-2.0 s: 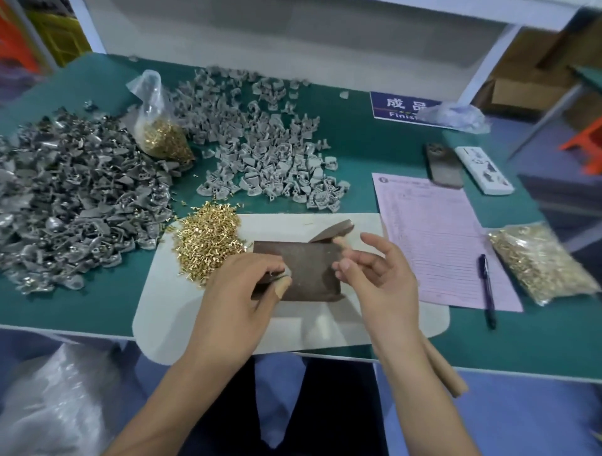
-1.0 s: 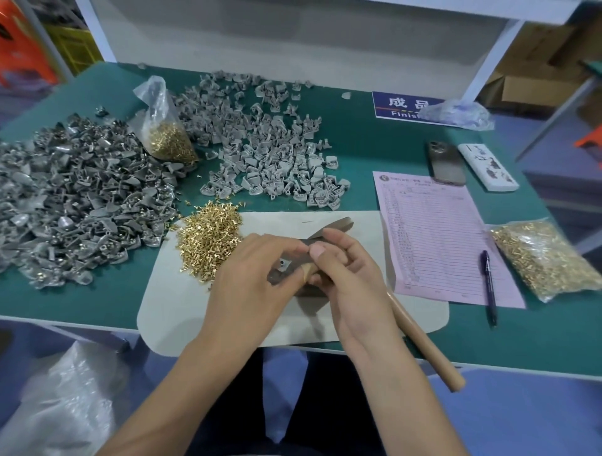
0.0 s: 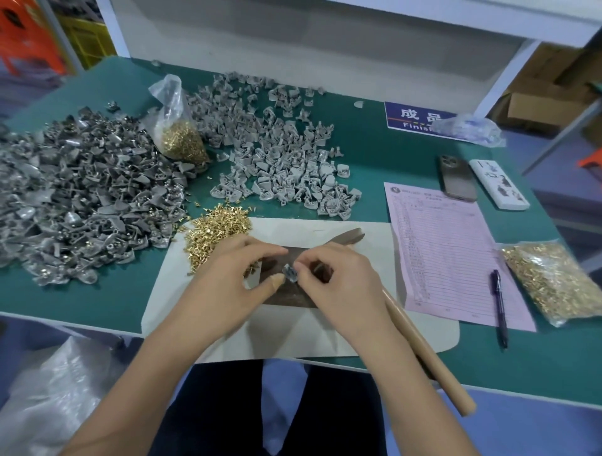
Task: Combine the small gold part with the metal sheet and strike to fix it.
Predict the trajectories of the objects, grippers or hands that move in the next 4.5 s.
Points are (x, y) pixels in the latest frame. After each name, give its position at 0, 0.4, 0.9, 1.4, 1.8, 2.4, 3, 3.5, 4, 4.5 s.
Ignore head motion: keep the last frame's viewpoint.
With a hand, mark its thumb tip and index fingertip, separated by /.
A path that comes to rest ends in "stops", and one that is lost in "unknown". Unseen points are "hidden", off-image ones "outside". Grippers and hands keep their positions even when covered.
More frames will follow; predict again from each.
wooden-handled hammer: (403, 322) (403, 322) (403, 322) (403, 322) (403, 322) (403, 322) (403, 322) (403, 322) (403, 322) (417, 277)
left hand: (280, 276)/(286, 250) (280, 274)/(287, 267) stops

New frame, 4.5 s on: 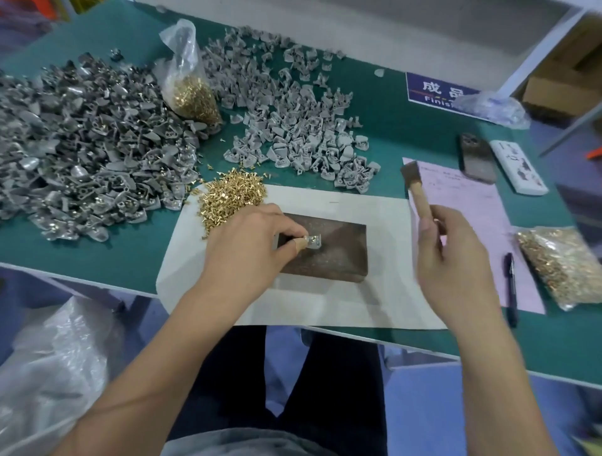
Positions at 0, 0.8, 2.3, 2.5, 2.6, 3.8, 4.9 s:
wooden-handled hammer: (440, 254) (391, 285) (403, 269) stops
small gray metal piece: (313, 242) (313, 243) (176, 237) (140, 249) (134, 241) (134, 234) (134, 234)
left hand: (306, 237)/(305, 233) (306, 239)/(304, 233) (168, 244)/(165, 239) (108, 258)/(104, 243) (107, 255)/(105, 245) (255, 228)/(257, 236) (278, 110)/(265, 102)
right hand: (424, 221)/(418, 216) (366, 251)/(352, 239) (176, 231)/(175, 233) (134, 238)/(138, 239) (126, 231)/(132, 233) (315, 205)/(308, 199) (345, 111)/(342, 117)

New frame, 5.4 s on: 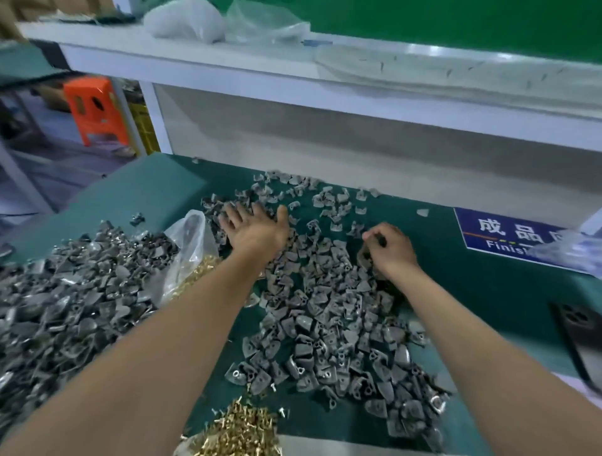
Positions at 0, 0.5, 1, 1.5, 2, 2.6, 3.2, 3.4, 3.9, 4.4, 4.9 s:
pile of light gray metal pieces: (325, 306) (323, 303) (329, 291) (337, 323) (348, 349) (339, 359) stops
left hand: (285, 207)/(252, 198) (279, 196)/(247, 183) (284, 193)/(276, 188) (313, 239)/(309, 231) (352, 268)/(343, 264) (414, 454)/(420, 431) outside outside outside outside outside
right hand: (364, 233)/(361, 241) (350, 206)/(350, 217) (316, 189)/(316, 196) (336, 238)/(334, 244) (374, 287)/(376, 300) (477, 388)/(458, 399) outside outside outside outside outside

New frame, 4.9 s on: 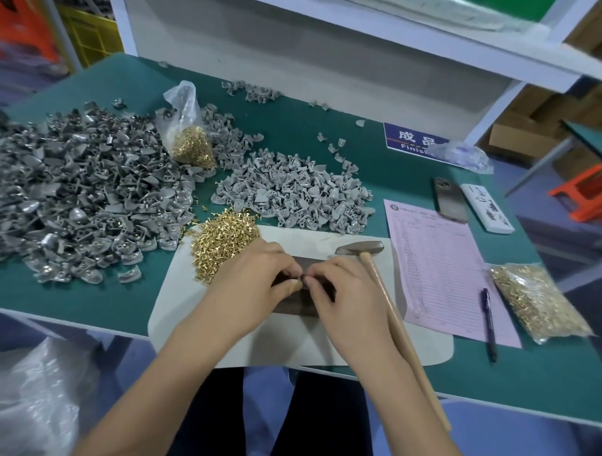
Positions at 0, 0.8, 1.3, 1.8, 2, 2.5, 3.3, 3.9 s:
wooden-handled hammer: (400, 334) (400, 334) (403, 325) (405, 334) (405, 333) (388, 339) (422, 351) (410, 338)
small gray metal piece: (303, 279) (301, 279) (307, 284) (308, 284) (308, 284) (305, 286) (308, 283) (151, 291)
left hand: (303, 280)/(300, 275) (301, 279)/(300, 273) (304, 281)/(301, 275) (304, 279)/(301, 274) (305, 279)/(302, 275) (300, 283)/(300, 276) (300, 283)/(300, 278) (141, 305)/(138, 292)
right hand: (311, 281)/(309, 279) (309, 279)/(304, 282) (369, 269)/(386, 268) (364, 288)/(348, 284) (369, 286)/(352, 288) (343, 290)/(341, 298) (381, 284)/(384, 274) (156, 291)/(156, 291)

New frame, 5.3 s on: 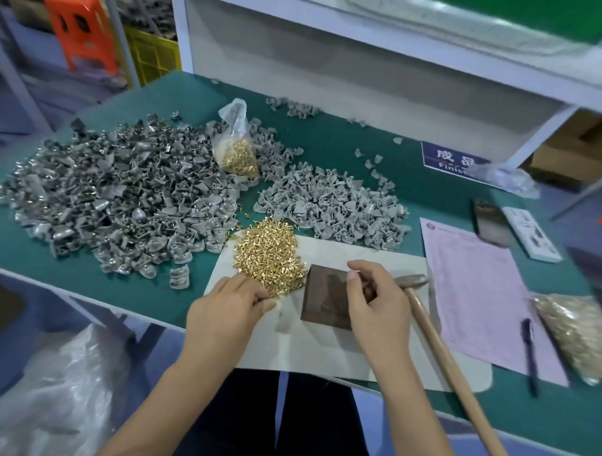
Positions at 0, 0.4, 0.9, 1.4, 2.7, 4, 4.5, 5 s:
wooden-handled hammer: (451, 371) (451, 371) (451, 371) (451, 371) (451, 371) (457, 371) (466, 373) (466, 369)
left hand: (274, 297)/(265, 298) (278, 297)/(268, 300) (361, 267)/(354, 282) (311, 224)/(324, 216) (334, 304)/(337, 297) (342, 301)/(338, 298) stops
right hand: (352, 275)/(348, 266) (348, 275)/(342, 268) (355, 285)/(356, 275) (337, 280)/(337, 280) (346, 301)/(345, 305) (410, 303)/(422, 306) (394, 304)/(386, 296) (391, 300)/(386, 281)

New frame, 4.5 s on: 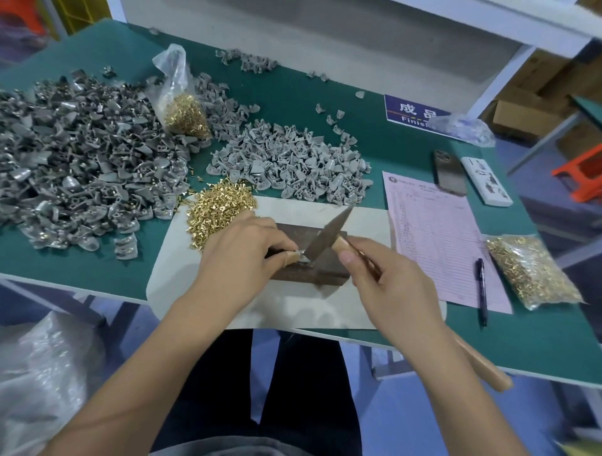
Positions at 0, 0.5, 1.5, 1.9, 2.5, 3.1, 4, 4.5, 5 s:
wooden-handled hammer: (414, 306) (413, 301) (430, 312) (396, 292) stops
small gray metal piece: (304, 256) (304, 255) (303, 256) (221, 250) (124, 264) (132, 259) stops
small gray metal piece: hidden hidden hidden hidden hidden hidden (231, 209) (197, 274) (207, 264)
left hand: (300, 254)/(295, 251) (299, 256)/(294, 251) (298, 255)/(295, 251) (215, 252)/(215, 247) (118, 277)/(115, 273) (264, 212)/(265, 211) (229, 201)/(231, 191) (194, 276)/(192, 260) (200, 267)/(200, 259)
right hand: (349, 250)/(343, 245) (345, 247)/(341, 229) (383, 259)/(381, 236) (225, 242)/(226, 243) (134, 257)/(138, 257) (308, 210)/(304, 212) (293, 215)/(292, 220) (224, 259)/(228, 259) (241, 244)/(238, 244)

